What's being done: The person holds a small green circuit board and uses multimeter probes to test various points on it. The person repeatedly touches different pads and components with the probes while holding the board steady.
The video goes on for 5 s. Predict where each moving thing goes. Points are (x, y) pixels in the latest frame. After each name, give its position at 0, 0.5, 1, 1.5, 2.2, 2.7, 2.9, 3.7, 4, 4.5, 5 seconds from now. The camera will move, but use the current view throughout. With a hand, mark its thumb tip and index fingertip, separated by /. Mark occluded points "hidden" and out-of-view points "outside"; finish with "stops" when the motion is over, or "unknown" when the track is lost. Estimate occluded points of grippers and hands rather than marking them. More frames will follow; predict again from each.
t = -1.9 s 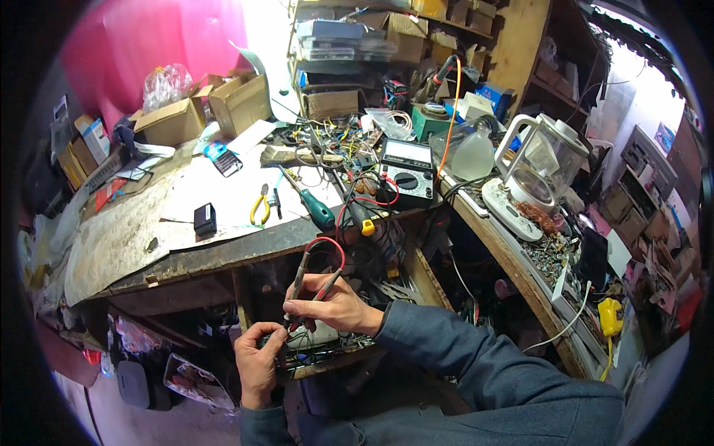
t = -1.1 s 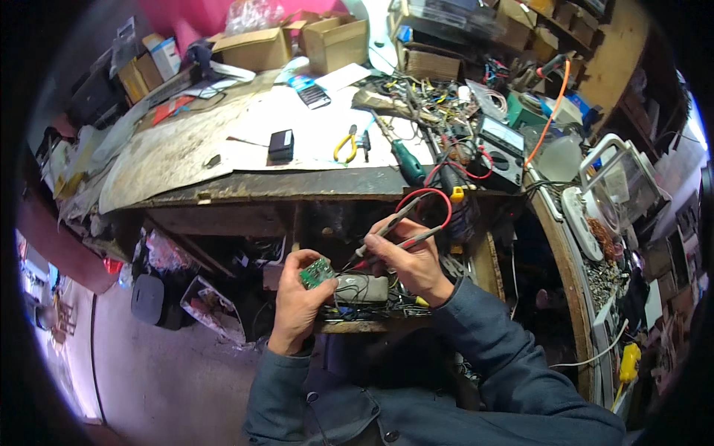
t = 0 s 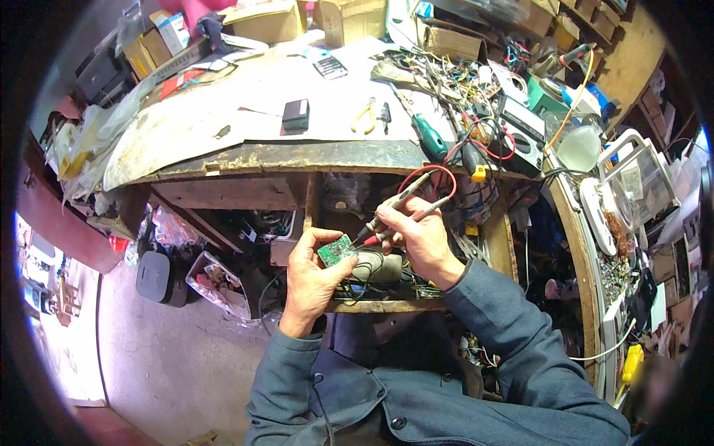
pair of red and black multimeter probes: (398, 216) (397, 216) (392, 216) (396, 215) (412, 236) (412, 241) (412, 242) (404, 240) (412, 238) (410, 239) (409, 244)
left hand: (358, 258)/(341, 235) (358, 259)/(341, 235) (353, 259)/(336, 236) (357, 260)/(340, 237) (345, 257)/(347, 233) (345, 258)/(347, 237) (345, 260)/(346, 236) (340, 267)/(338, 239) (345, 261)/(340, 234) stops
right hand: (383, 209)/(380, 212) (383, 210)/(380, 211) (377, 211)/(376, 216) (382, 211)/(381, 214) (382, 240)/(386, 237) (382, 250)/(383, 240) (380, 251)/(383, 243) (374, 249)/(377, 246) (383, 243)/(384, 242) (380, 245)/(386, 240) (376, 250)/(382, 243)

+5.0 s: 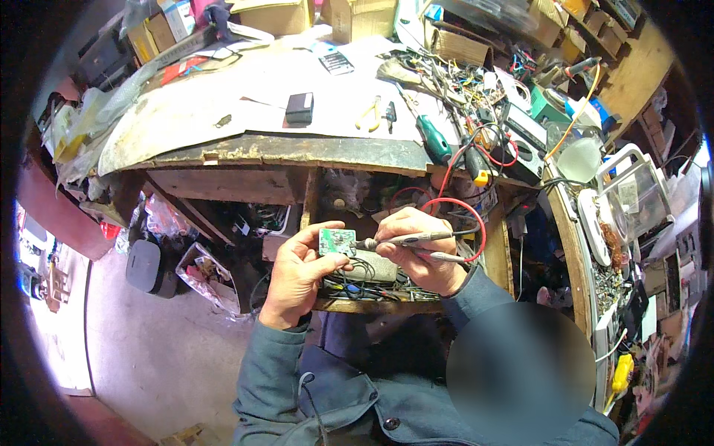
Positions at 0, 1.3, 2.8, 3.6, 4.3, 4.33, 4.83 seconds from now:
small green circuit board: (337, 242) (342, 240) (344, 248) (358, 249) stops
pair of red and black multimeter probes: (411, 245) (413, 236) (405, 229) (406, 214) (398, 215) stops
left hand: (344, 257)/(340, 225) (346, 253)/(338, 223) (351, 263)/(353, 229) (360, 260)/(360, 229) (366, 265)/(361, 240) stops
right hand: (377, 249)/(383, 242) (379, 241)/(388, 236) (376, 235)/(384, 230) (399, 203)/(395, 204) (385, 209)/(383, 209) stops

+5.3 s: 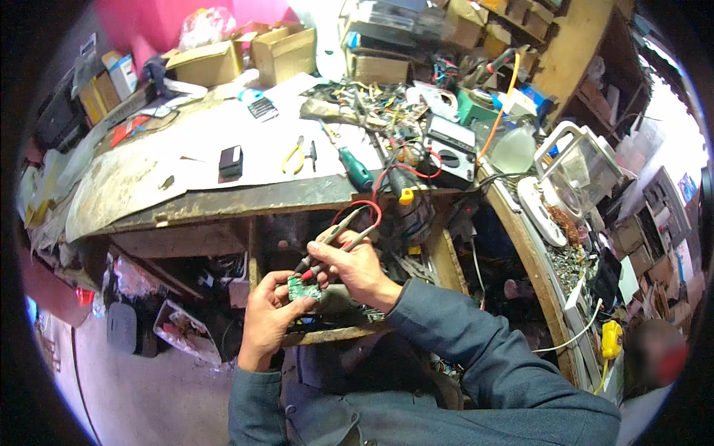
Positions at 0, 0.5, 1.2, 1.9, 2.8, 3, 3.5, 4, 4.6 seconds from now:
pair of red and black multimeter probes: (329, 251) (345, 240) (346, 240) (344, 242) (339, 244) stops
right hand: (317, 243)/(320, 247) (333, 230)/(337, 232) (334, 230)/(337, 233) (332, 234)/(334, 236) (327, 236)/(331, 239) stops

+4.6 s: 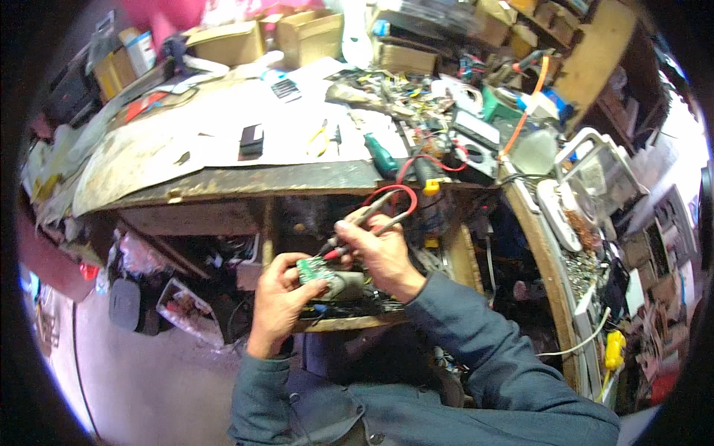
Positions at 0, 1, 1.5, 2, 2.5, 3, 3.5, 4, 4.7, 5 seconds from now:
right hand: (343, 224)/(345, 228) (344, 226)/(344, 230) (344, 223)/(345, 227) (345, 224)/(346, 226) (345, 223)/(349, 225) (343, 226)/(345, 229) (341, 231)/(343, 231) (336, 235)/(337, 237) (331, 237)/(333, 241) (330, 235)/(333, 240)

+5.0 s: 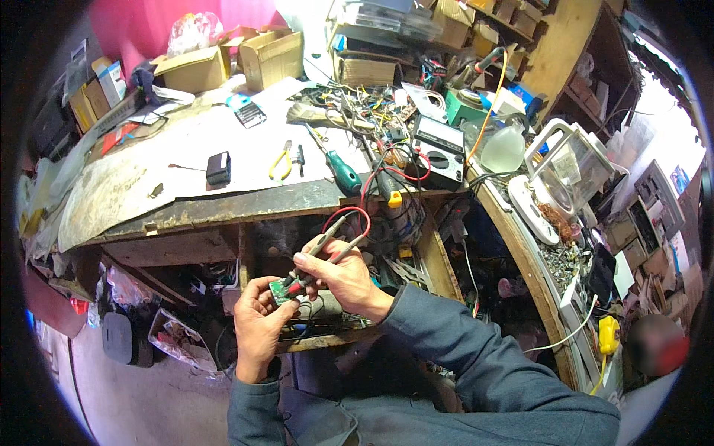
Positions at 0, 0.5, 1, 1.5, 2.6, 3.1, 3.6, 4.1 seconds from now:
pair of red and black multimeter probes: (318, 260) (337, 258) (336, 270) (335, 282) (334, 285) (337, 273) (338, 271) (339, 248)
left hand: (297, 303)/(283, 279) (295, 302)/(290, 275) (294, 302)/(297, 281) (297, 307)/(298, 282) (294, 308)/(294, 283) (295, 301)/(287, 276) (294, 302)/(286, 268) (283, 292)/(293, 279)
right hand: (300, 257)/(303, 261) (308, 265)/(311, 261) (301, 280)/(309, 274) (303, 293)/(309, 284) (301, 297)/(305, 286) (305, 283)/(312, 275) (306, 280)/(313, 274) (321, 243)/(322, 243)

